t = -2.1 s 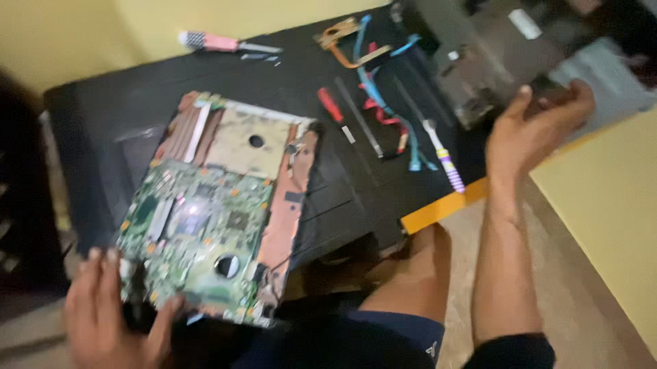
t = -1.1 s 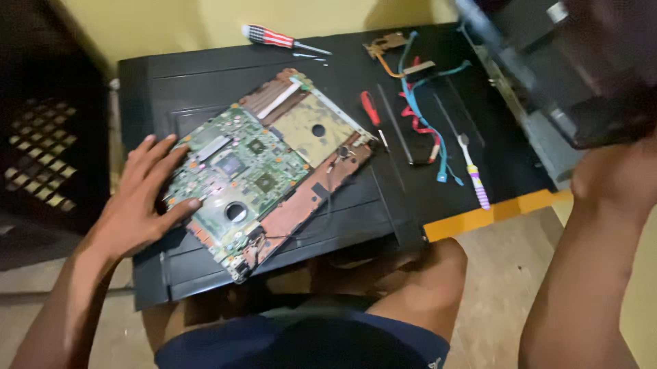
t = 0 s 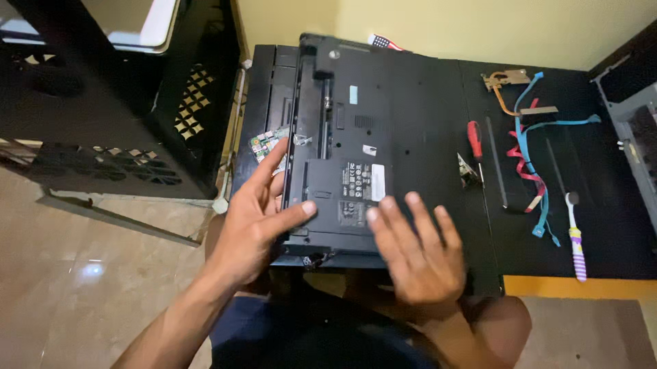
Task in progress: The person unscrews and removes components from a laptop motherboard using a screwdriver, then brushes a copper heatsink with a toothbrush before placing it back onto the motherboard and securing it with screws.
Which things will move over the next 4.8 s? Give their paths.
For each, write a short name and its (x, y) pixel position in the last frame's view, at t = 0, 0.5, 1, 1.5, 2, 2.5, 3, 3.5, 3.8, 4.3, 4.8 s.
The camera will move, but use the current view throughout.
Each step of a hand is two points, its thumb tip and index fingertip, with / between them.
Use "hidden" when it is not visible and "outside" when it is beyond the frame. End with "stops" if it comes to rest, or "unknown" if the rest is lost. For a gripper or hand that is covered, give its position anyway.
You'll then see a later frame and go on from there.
black laptop bottom cover: (375, 152) (384, 148) (422, 154) (404, 173) (406, 217) (350, 165) (357, 165) (358, 167) stops
left hand: (312, 207)/(290, 142) (276, 182)/(285, 122) (290, 177)/(319, 134) (297, 236)/(317, 231) (293, 243)/(302, 221) (281, 211)/(281, 190) (305, 222)/(277, 231) (308, 220)/(277, 235) (294, 221)/(275, 223) (299, 222)/(273, 231) (306, 254)/(295, 258)
right hand: (385, 241)/(372, 211) (411, 268)/(475, 216) (470, 241)/(505, 216) (514, 141)/(509, 118) (489, 143)/(484, 101) (458, 160)/(459, 134) (456, 147)/(453, 126) (475, 150)/(467, 126) (495, 173)/(488, 160) (486, 179)/(483, 171) (485, 179)/(484, 170)

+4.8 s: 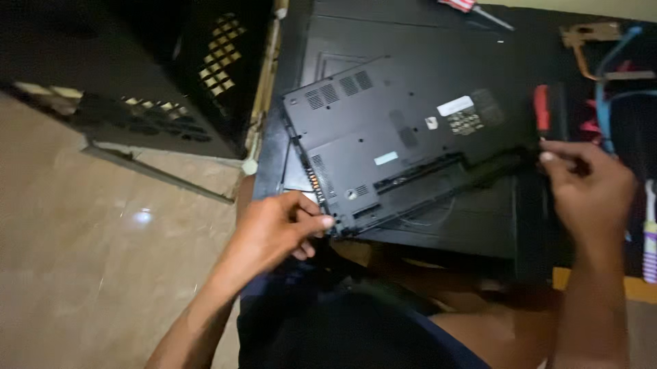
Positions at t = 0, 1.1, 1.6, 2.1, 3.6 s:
black laptop bottom cover: (400, 133) (399, 130) (397, 129) (399, 136) (396, 148)
left hand: (332, 221)/(321, 223) (329, 229)/(322, 219) (326, 225)/(319, 216) (323, 196)/(302, 173) (320, 202)/(303, 133)
right hand: (548, 156)/(548, 144) (549, 150)/(550, 130) (544, 153)/(546, 134) (540, 165)/(542, 154) (514, 242)/(515, 222)

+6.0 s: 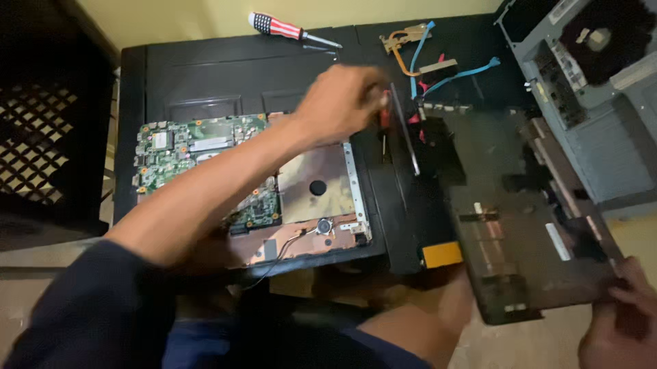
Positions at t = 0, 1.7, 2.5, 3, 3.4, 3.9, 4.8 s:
black laptop bottom cover: (518, 210) (593, 121) (619, 114) (557, 130) stops
copper heatsink: (411, 55) (186, 110) (88, 172) (142, 219) (197, 278) (304, 284) (463, 274)
bundle of blue cables: (426, 82) (151, 213) (57, 161) (99, 217) (168, 243) (285, 234) (266, 161)
white, yellow and purple toothbrush: (475, 185) (475, 185) (475, 185) (473, 181) (492, 185) (325, 284) (526, 310)
left hand: (383, 97)/(377, 94) outside/(105, 21) (70, 125)/(80, 76) (148, 184)/(178, 144) (169, 234)/(190, 196) (275, 230)/(291, 209) (276, 170)/(293, 182)
right hand: (601, 288)/(612, 276) (572, 236)/(578, 240) (594, 220)/(593, 246) (466, 204)/(488, 190) (487, 205)/(492, 186) (376, 319)/(300, 263) (464, 261)/(510, 266)

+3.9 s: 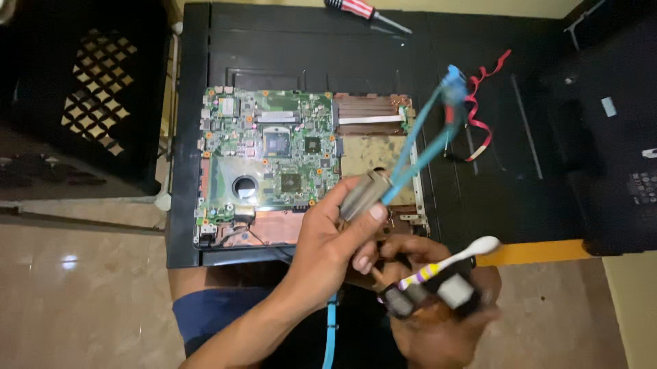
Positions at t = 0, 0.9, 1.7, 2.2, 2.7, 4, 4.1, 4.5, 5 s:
copper heatsink: (395, 266) (541, 276) (558, 298) (436, 236) (275, 175) (336, 196) (332, 190) (325, 188) (323, 190)
bundle of blue cables: (370, 215) (386, 140) (493, 100) (476, 103) stops
white, yellow and purple toothbrush: (431, 270) (596, 313) (591, 343) (478, 242) (372, 229) (334, 234) (333, 253) (334, 256) (358, 247)
left hand: (382, 211)/(386, 191) (433, 152)/(434, 165) (520, 50)/(498, 67) (404, 203)/(423, 192) (232, 187)/(253, 163) (290, 215)/(318, 168) (278, 206)/(306, 161) (275, 213)/(299, 158) (282, 226)/(306, 164)
right hand: (497, 310)/(395, 246) (546, 263)/(598, 273) (570, 309)/(579, 312) (458, 238)/(458, 221) (353, 243)/(350, 201) (331, 256)/(317, 211) (337, 274)/(319, 230) (335, 281)/(320, 235) (361, 277)/(355, 233)

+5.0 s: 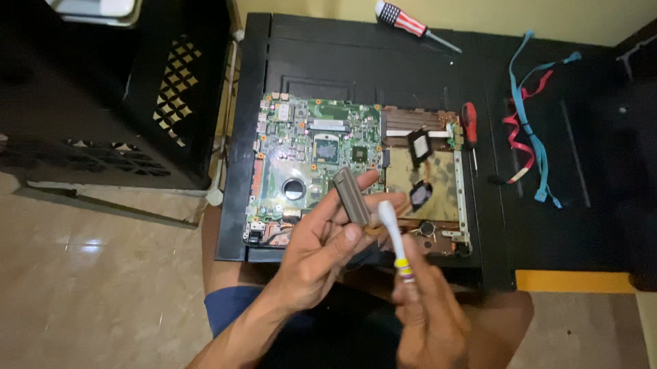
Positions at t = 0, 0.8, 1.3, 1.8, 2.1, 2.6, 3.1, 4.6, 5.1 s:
copper heatsink: (398, 200) (420, 203) (389, 178) (407, 193) (386, 190) (350, 178) (348, 176) (340, 169) (336, 169)
white, yellow and purple toothbrush: (400, 258) (388, 250) (512, 262) (501, 253) (477, 245) (444, 240) (441, 239) (409, 243) (441, 227)
left hand: (357, 230)/(372, 173) (376, 239)/(396, 193) (400, 254)/(406, 203) (378, 232)/(338, 161) (378, 219)/(395, 208) (348, 193)/(362, 189) (348, 194)/(360, 192) (342, 177)/(357, 187) (353, 203)/(361, 198)
right hand: (414, 288)/(411, 243) (403, 275)/(391, 237) (502, 282)/(512, 246) (475, 254)/(458, 257) (464, 250)/(448, 239) (442, 250)/(429, 233) (444, 246)/(418, 242) (411, 251)/(386, 254) (441, 236)/(417, 236)

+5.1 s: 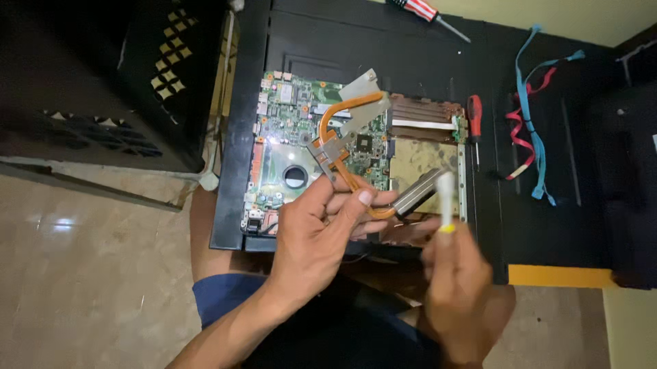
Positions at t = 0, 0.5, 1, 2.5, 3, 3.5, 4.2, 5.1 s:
copper heatsink: (351, 162) (371, 188) (381, 215) (398, 230) (397, 210) (336, 193) (353, 180) (321, 179)
white, yellow and purple toothbrush: (447, 223) (495, 224) (478, 215) (479, 239) (515, 247) (449, 238) (465, 186) (391, 142)
left hand: (369, 198)/(375, 193) (369, 220)/(383, 208) (370, 239)/(386, 238) (364, 233)/(356, 244) (357, 226)/(371, 216) (333, 226)/(344, 214) (243, 201)/(256, 183) (300, 238)/(284, 218)
right hand: (447, 232)/(421, 231) (494, 235)/(471, 228) (478, 226)/(468, 229) (484, 252)/(477, 236) (490, 254)/(497, 247) (417, 240)/(414, 225) (440, 192)/(434, 190) (370, 161)/(359, 147)

